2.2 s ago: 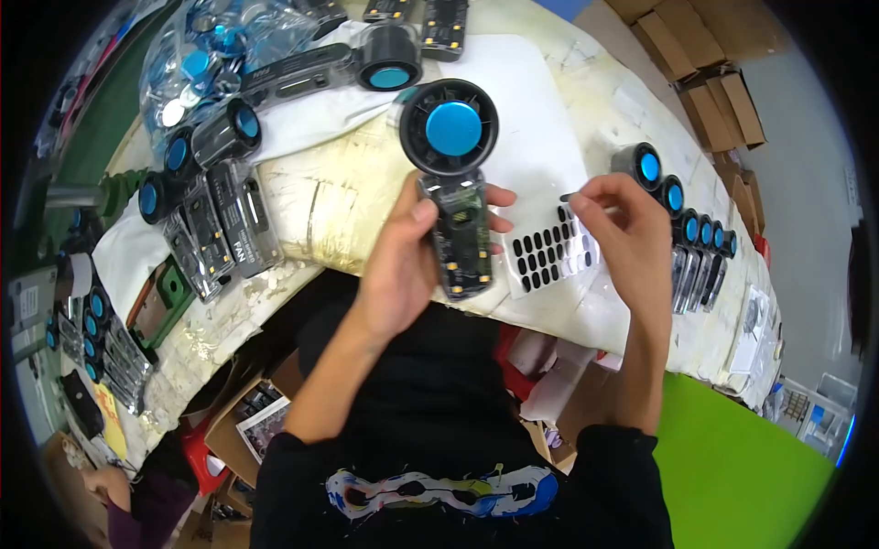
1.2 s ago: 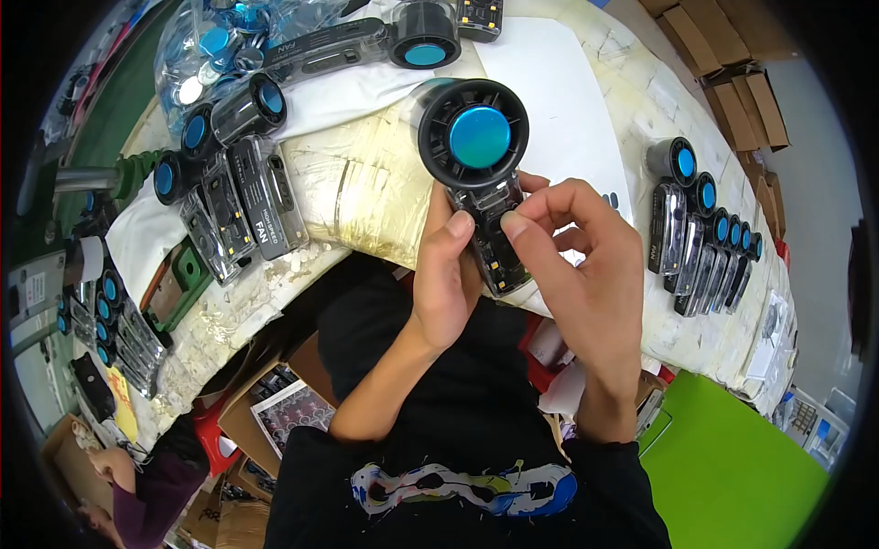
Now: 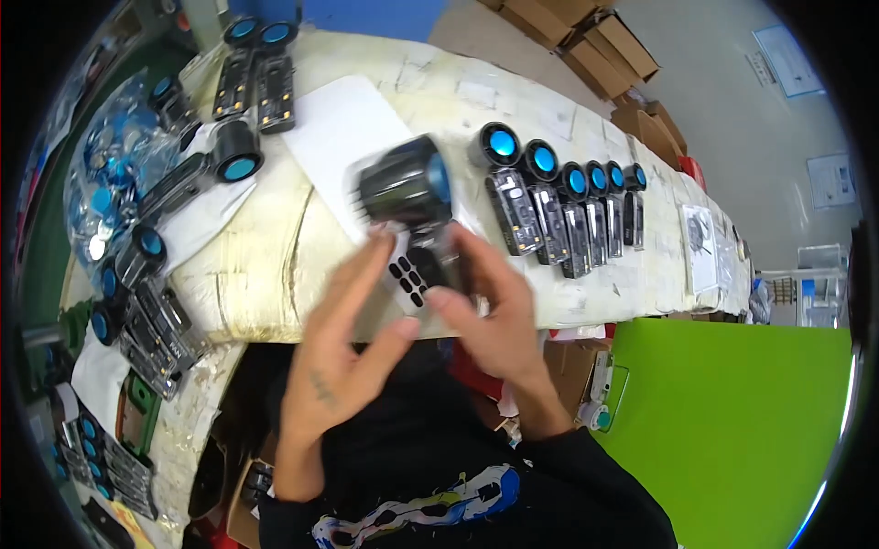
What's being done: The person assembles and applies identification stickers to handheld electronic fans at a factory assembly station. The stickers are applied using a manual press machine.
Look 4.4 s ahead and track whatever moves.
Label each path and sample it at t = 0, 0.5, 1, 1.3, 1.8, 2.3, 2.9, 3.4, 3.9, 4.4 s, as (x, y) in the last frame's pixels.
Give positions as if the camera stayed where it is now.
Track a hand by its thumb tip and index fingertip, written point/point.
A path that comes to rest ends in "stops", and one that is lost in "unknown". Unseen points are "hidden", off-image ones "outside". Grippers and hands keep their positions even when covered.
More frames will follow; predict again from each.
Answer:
clear handheld fan with blue hub: (423, 222) (640, 206) (625, 187) (626, 201) stops
clear handheld fan with blue hub: (158, 288) (158, 299) (155, 288) (125, 271) (276, 291) (340, 270) (353, 267) (346, 273) (344, 276) (337, 276)
black oval sticker: hidden hidden hidden hidden hidden (437, 222) (398, 272) (383, 283) (376, 289) hidden
left hand: (385, 314)/(376, 242) (149, 265)/(124, 220) (162, 261)/(134, 195) (132, 243)/(68, 194) (257, 271)/(274, 243) (321, 248)/(330, 227) (304, 268)/(339, 227) (310, 282)/(320, 239) (308, 284)/(321, 240) (376, 284)/(327, 233)
right hand: (438, 293)/(463, 226) (636, 214)/(644, 211) (630, 195)/(635, 177) (440, 264)/(431, 230) (367, 318)/(355, 278) (452, 224)/(444, 215) (404, 274)/(409, 268) (390, 283)/(398, 282) (388, 290)/(395, 285) (427, 303)/(427, 255)

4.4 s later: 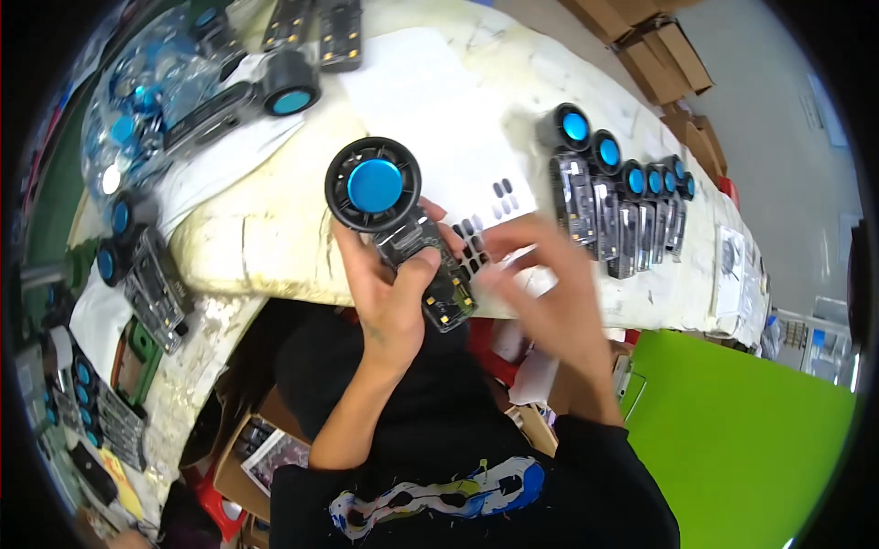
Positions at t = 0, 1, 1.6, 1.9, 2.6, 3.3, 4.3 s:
clear handheld fan with blue hub: (401, 233) (537, 130) (517, 131) stops
clear handheld fan with blue hub: (244, 104) (262, 97) (391, 218) (405, 223) (379, 224) (391, 233) (394, 218)
white sheet of black oval stickers: (446, 140) (446, 140) (446, 140) (447, 150) (412, 160) stops
black oval sticker: hidden hidden (508, 192) (507, 192) (468, 220) (415, 260) hidden
left hand: (436, 249)/(387, 185) (276, 138)/(247, 109) (401, 231)/(397, 214) (415, 238)/(407, 220) (356, 238)/(382, 216) (374, 263)/(371, 218) (408, 244)/(397, 209)
right hand: (485, 279)/(494, 228) (541, 181)/(560, 152) (529, 193)/(519, 187) (523, 196)/(518, 190) (476, 221)/(481, 217) (423, 262)/(430, 259) (432, 307)/(451, 247)

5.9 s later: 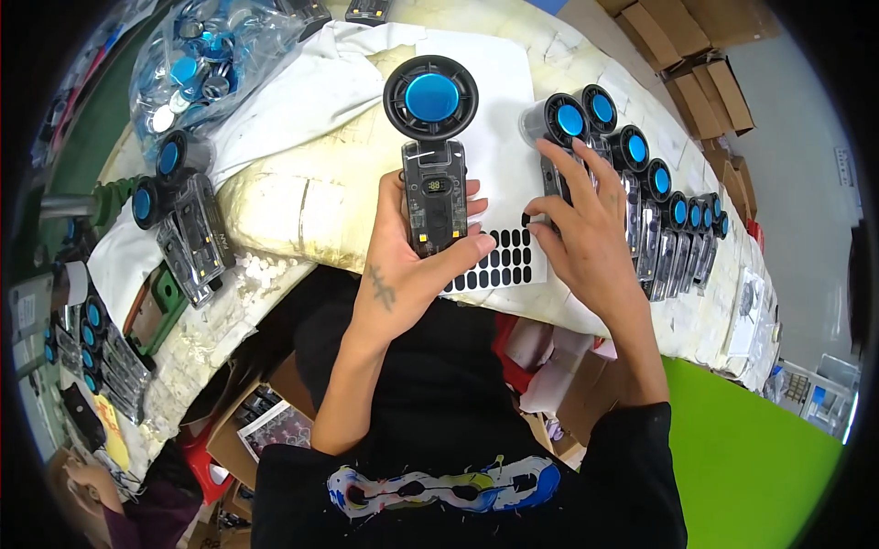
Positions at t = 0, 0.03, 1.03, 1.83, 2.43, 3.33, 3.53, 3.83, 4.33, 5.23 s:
clear handheld fan with blue hub: (433, 154) (433, 153) (429, 180) (403, 184) (578, 5) (527, 58) stops
clear handheld fan with blue hub: (368, 8) (368, 8) (368, 8) (368, 8) (368, 8) (383, 167) (410, 189) (423, 192) (419, 195) (405, 197)
black oval sticker: (526, 220) (526, 219) (449, 215) hidden hidden hidden hidden hidden hidden hidden
black oval sticker: hidden hidden hidden hidden hidden (530, 240) (530, 240) (531, 241) (470, 235) (427, 236)
left hand: (482, 239)/(443, 171) (483, 238)/(442, 172) (395, 215)/(424, 177) (402, 211)/(417, 184) (461, 26)/outside (451, 221)/(406, 175) (473, 247)/(428, 201) (485, 250)/(433, 198) (364, 224)/(422, 186) (377, 231)/(398, 179)
right hand: (542, 227)/(544, 218) (542, 227)/(544, 218) (460, 218)/(466, 215) (475, 218)/(489, 210) (550, 56)/(578, 12) (541, 251)/(537, 232) (542, 252)/(537, 235) (541, 251)/(538, 236) (482, 237)/(486, 232) (442, 241)/(452, 236)

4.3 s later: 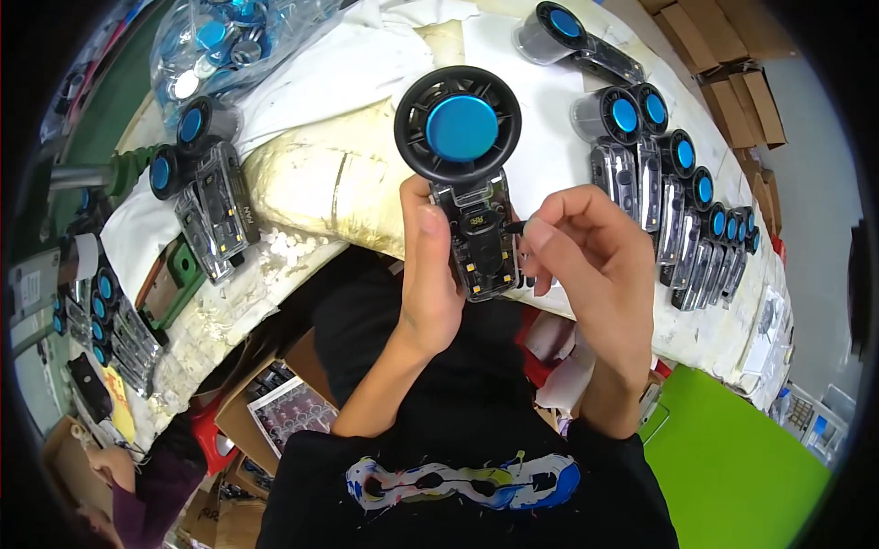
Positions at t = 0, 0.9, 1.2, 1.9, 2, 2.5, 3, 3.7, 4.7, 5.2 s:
clear handheld fan with blue hub: (470, 181) (456, 182) (456, 184) (429, 185) (419, 185) (424, 175) outside (601, 32) stops
clear handheld fan with blue hub: outside outside outside outside outside outside outside outside (483, 209) (470, 203)
black oval sticker: (518, 228) (475, 226) (475, 223) hidden hidden hidden hidden hidden hidden hidden
black oval sticker: hidden hidden hidden hidden hidden hidden hidden hidden (560, 236) (495, 241)
left hand: (406, 207)/(467, 171) (421, 216)/(443, 161) (422, 219)/(440, 157) (455, 211)/(447, 181) (448, 213)/(443, 180) (446, 216)/(442, 157) outside outside (499, 257)/(443, 161) (484, 270)/(400, 157)
right hand: (529, 232)/(533, 227) (490, 232)/(500, 227) (488, 226)/(504, 223) (523, 246)/(535, 246) (521, 260)/(533, 257) (488, 281)/(512, 240) (643, 51)/(648, 11) (659, 81)/(654, 52) (568, 244)/(568, 231) (513, 246)/(514, 238)

